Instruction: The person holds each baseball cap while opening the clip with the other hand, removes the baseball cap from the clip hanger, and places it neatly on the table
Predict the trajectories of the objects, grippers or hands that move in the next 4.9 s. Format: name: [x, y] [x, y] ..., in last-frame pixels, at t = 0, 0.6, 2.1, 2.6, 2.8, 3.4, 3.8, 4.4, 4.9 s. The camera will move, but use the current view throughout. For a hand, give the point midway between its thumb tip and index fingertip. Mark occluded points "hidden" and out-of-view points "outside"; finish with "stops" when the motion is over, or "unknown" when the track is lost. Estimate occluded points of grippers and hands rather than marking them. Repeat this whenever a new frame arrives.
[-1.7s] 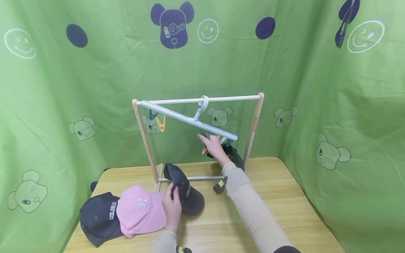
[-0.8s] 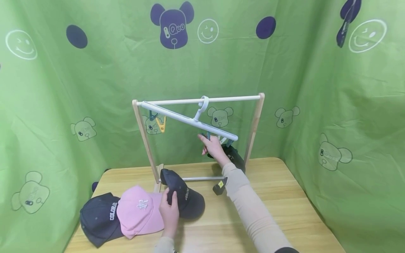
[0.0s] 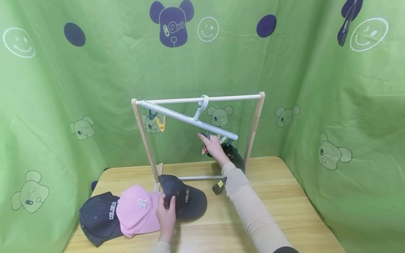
black baseball cap with white lettering: [183, 198] [180, 200] [180, 206] [180, 207] [180, 206] [181, 206] [187, 208] stops
left hand: [183, 194] [181, 198] [178, 207] [178, 209] [178, 209] [176, 205] [173, 204] [170, 202] [168, 200]

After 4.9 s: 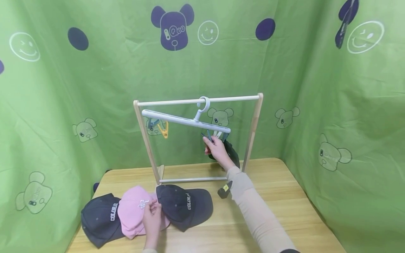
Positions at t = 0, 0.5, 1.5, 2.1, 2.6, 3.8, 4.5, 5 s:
dark green baseball cap: [230, 153] [230, 153] [230, 153] [230, 153] [230, 153] [225, 156] [220, 158] [225, 160]
left hand: [169, 201] [169, 197] [185, 183] [194, 175] [199, 172] [206, 171] [212, 171] [221, 171]
right hand: [215, 141] [218, 142] [233, 137] [239, 133] [237, 134] [235, 135] stops

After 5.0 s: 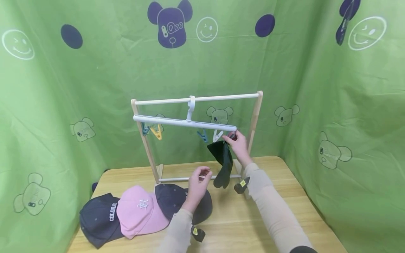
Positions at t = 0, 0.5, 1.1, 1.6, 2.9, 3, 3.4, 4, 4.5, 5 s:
dark green baseball cap: [223, 161] [223, 162] [223, 162] [221, 167] [217, 171] [216, 171] [217, 172] [217, 174] [213, 180] [213, 181]
left hand: [221, 170] [227, 170] [230, 167] [225, 164] [219, 164] [218, 164] unknown

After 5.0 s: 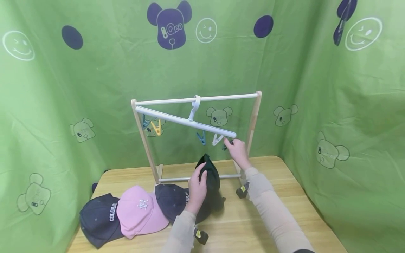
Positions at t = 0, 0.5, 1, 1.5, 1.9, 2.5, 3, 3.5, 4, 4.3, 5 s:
dark green baseball cap: [212, 180] [212, 180] [213, 180] [212, 182] [209, 185] [207, 186] [209, 188] [210, 190] [211, 192] stops
pale blue clip hanger: [190, 123] [196, 122] [200, 121] [201, 121] [203, 120] stops
left hand: [215, 165] [215, 165] [215, 165] [214, 167] [209, 169] [204, 174] [204, 179] [205, 182] [206, 185] stops
right hand: [237, 144] [242, 143] [247, 144] [249, 144] stops

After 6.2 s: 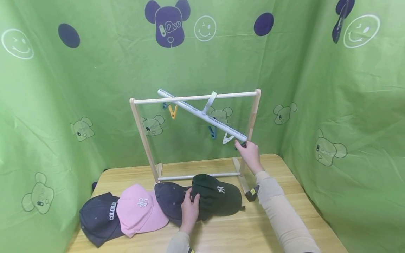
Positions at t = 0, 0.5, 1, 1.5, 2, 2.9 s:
left hand: [206, 190] [205, 188] [206, 191] [207, 193] [204, 192] [197, 190]

